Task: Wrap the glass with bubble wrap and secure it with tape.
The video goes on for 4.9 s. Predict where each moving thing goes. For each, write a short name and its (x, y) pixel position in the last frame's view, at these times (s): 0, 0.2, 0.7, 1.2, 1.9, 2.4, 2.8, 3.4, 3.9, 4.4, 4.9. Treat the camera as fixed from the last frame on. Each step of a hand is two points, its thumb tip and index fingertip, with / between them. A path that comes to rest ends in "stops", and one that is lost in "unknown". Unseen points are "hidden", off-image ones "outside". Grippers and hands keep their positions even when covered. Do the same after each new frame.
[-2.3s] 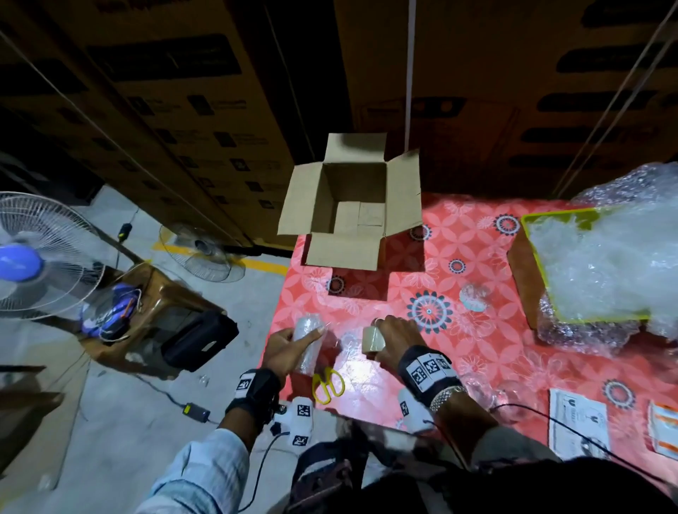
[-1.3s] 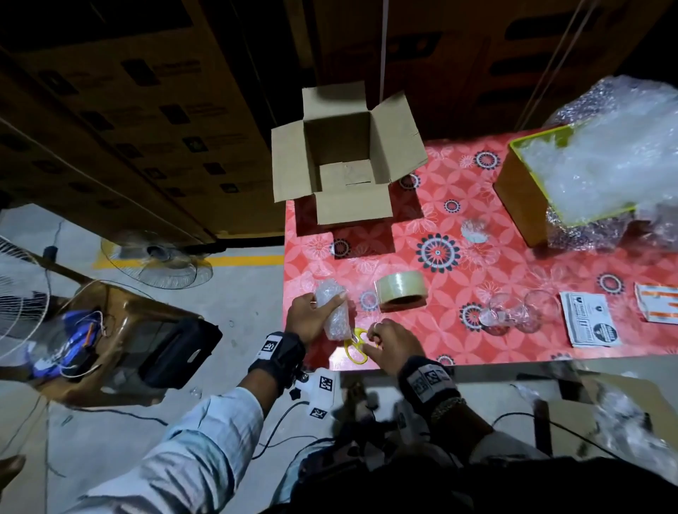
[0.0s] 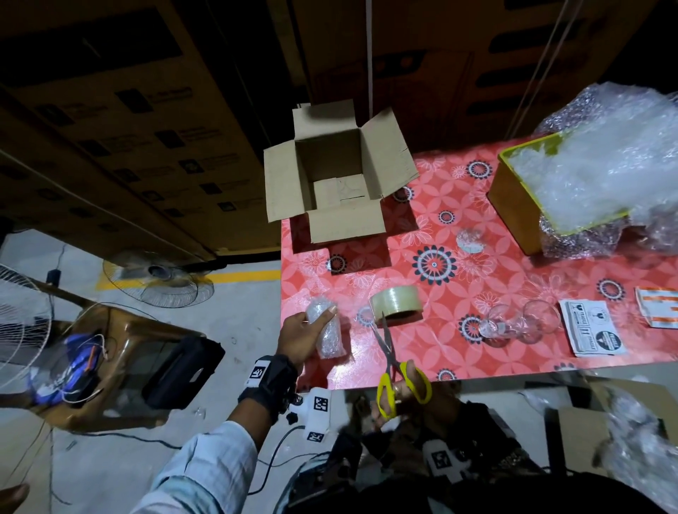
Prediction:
bubble-wrapped glass: (326, 327) (325, 329) (321, 331) (321, 330) (295, 333) (273, 341) (281, 345) (302, 345) (333, 343) (337, 351) (333, 346)
yellow-handled scissors: (394, 366) (380, 366) (358, 342) (357, 340) (349, 350) (313, 352) (300, 338) (286, 318) stops
left hand: (335, 308)/(325, 330) (333, 306)/(318, 333) (331, 309)/(299, 332) (331, 312)/(307, 333) (299, 316)/(288, 335) (272, 318)/(278, 335) (276, 325)/(289, 328) (324, 331)/(321, 331) (351, 346)/(340, 319) (356, 359)/(344, 318) (352, 346)/(334, 312)
right hand: (396, 363)/(385, 410) (380, 361)/(373, 407) (358, 335)/(351, 377) (356, 335)/(356, 376) (339, 367)/(364, 389) (321, 369)/(343, 377) (326, 361)/(328, 352) (355, 352)/(366, 358) (376, 315)/(365, 304) (352, 327)/(345, 329) (338, 323)/(339, 325)

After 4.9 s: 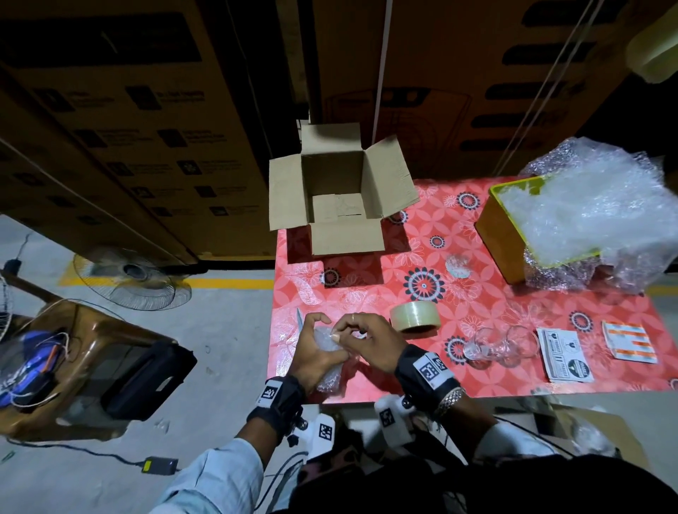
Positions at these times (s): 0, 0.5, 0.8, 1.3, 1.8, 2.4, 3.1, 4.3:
bubble-wrapped glass: (329, 357) (339, 317) (344, 310) (335, 304) stops
roll of clear tape: (414, 317) (414, 317) (414, 317) (414, 317) (434, 308) (425, 319) (412, 319) (412, 364)
left hand: (347, 358)/(331, 324) (356, 326)/(338, 297) (356, 332)/(345, 292) (348, 326)/(334, 287) (325, 309)/(312, 298) (394, 305)/(407, 326) (386, 324)/(411, 354) (392, 374)/(393, 359)
right hand: (336, 335)/(337, 337) (365, 307)/(357, 296) (361, 309)/(361, 306) (368, 305)/(366, 298) (423, 337)/(435, 312) (414, 351)/(413, 315) (409, 346)/(408, 322) (430, 345)/(422, 340)

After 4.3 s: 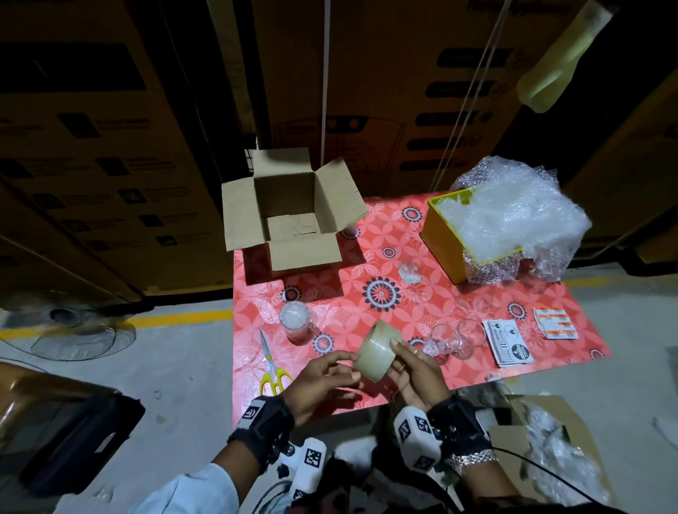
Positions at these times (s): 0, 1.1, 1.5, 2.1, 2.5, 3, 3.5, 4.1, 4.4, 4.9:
roll of clear tape: (377, 351) (411, 331) (430, 323) (427, 321) (410, 326) (370, 318) (365, 330) (346, 352) (345, 359) (349, 358)
left hand: (360, 377)/(360, 363) (389, 300)/(391, 337) (409, 312)/(407, 316) (384, 302)/(390, 309) (370, 312)/(375, 320) (348, 308)/(348, 313) (366, 357)/(360, 345) (333, 336)/(340, 341) (328, 328)/(333, 337) (335, 332)/(338, 338)
right hand: (392, 344)/(384, 342) (404, 343)/(402, 330) (422, 331)/(415, 315) (416, 337)/(410, 328) (400, 333)/(391, 321) (369, 317)/(367, 313) (377, 308)/(370, 313) (360, 368)/(359, 353) (362, 373)/(360, 361) (368, 366)/(356, 361)

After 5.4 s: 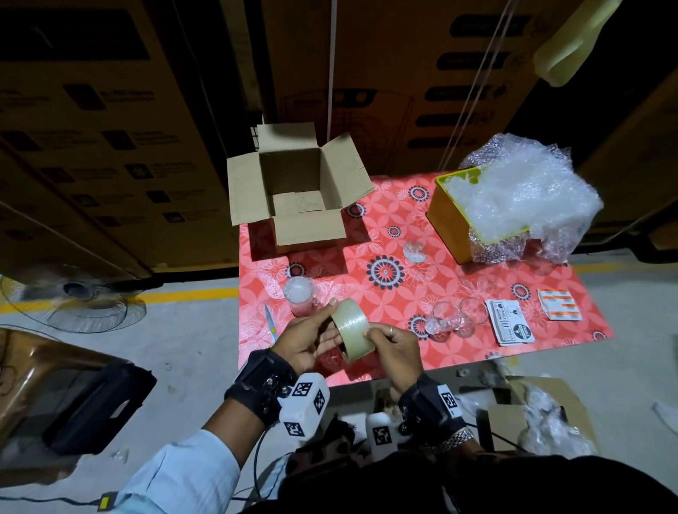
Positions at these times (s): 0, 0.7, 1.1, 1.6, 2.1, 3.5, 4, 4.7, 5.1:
roll of clear tape: (353, 330) (360, 326) (368, 318) (388, 306) (385, 318) (372, 335) (362, 328) (365, 306) (359, 304)
left hand: (338, 304)/(341, 311) (348, 302)/(349, 306) (361, 300)/(361, 305) (396, 332)/(379, 326) (366, 345)/(377, 339) (364, 301)/(369, 320) (359, 318)/(367, 321) (360, 311)/(374, 306) (356, 299)/(368, 301)
right hand: (368, 333)/(359, 329) (376, 330)/(368, 326) (385, 324)/(379, 323) (400, 298)/(400, 309) (394, 296)/(385, 307) (398, 350)/(386, 350) (377, 317)/(376, 326) (380, 319)/(374, 304) (367, 315)/(367, 300)

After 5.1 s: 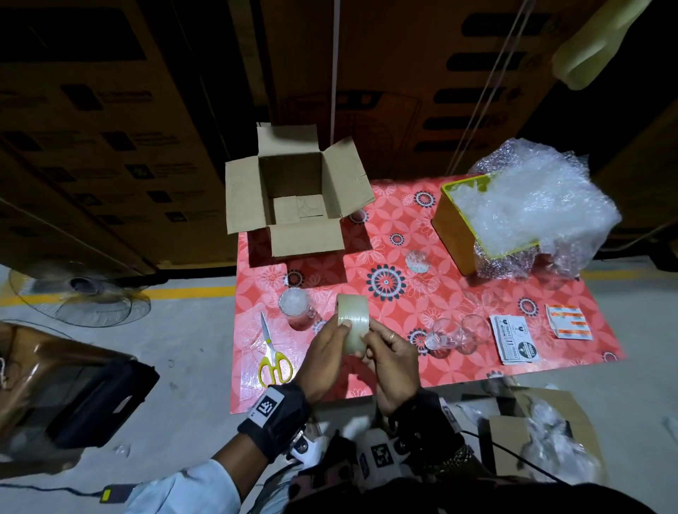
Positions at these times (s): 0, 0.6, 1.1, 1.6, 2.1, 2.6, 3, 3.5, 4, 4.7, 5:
roll of clear tape: (353, 323) (356, 323) (356, 317) (359, 315) (359, 316) (366, 312) (365, 313) (366, 316) (373, 314) (379, 309) (385, 306)
left hand: (349, 319)/(363, 321) (343, 326)/(359, 330) (342, 332)/(362, 325) (350, 325)/(361, 326) (348, 331)/(357, 337) (354, 333)/(372, 324) (353, 331)/(372, 332) (353, 330)/(369, 327) (350, 330)/(355, 320) (355, 337)/(359, 342) (361, 333)/(363, 334)
right hand: (361, 335)/(362, 318) (369, 333)/(368, 320) (370, 328)/(370, 315) (369, 328)/(363, 320) (366, 333)/(362, 331) (380, 328)/(373, 329) (379, 328)/(373, 333) (377, 331)/(371, 331) (381, 337)/(374, 331) (376, 332)/(377, 324) (383, 331)/(381, 321)

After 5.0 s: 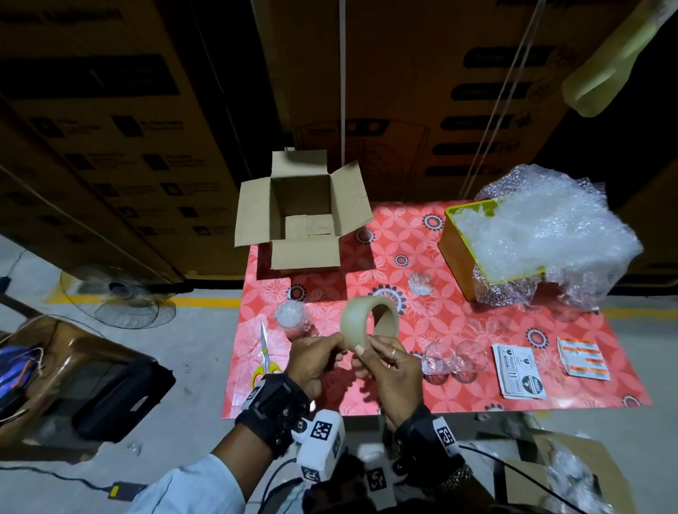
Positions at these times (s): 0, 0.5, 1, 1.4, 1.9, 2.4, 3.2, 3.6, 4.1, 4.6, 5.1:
roll of clear tape: (368, 323) (367, 347) (361, 323) (358, 314) (349, 307) (346, 315) (347, 341) (336, 334) (335, 328) stops
left hand: (344, 348)/(345, 349) (346, 345)/(342, 356) (332, 335)/(339, 334) (317, 321)/(323, 326) (307, 314)/(310, 329) (299, 319)/(301, 328) (323, 341)/(321, 338) (321, 335)/(326, 338) (324, 336)/(328, 333) (328, 340)/(333, 337) (329, 334)/(329, 343)
right hand: (362, 347)/(362, 337) (373, 340)/(367, 349) (375, 329)/(362, 331) (379, 314)/(366, 317) (375, 297)/(366, 306) (372, 312)/(361, 316) (359, 342)/(348, 344) (328, 345)/(334, 332) (344, 340)/(338, 332) (350, 348)/(341, 334) (348, 342)/(342, 334)

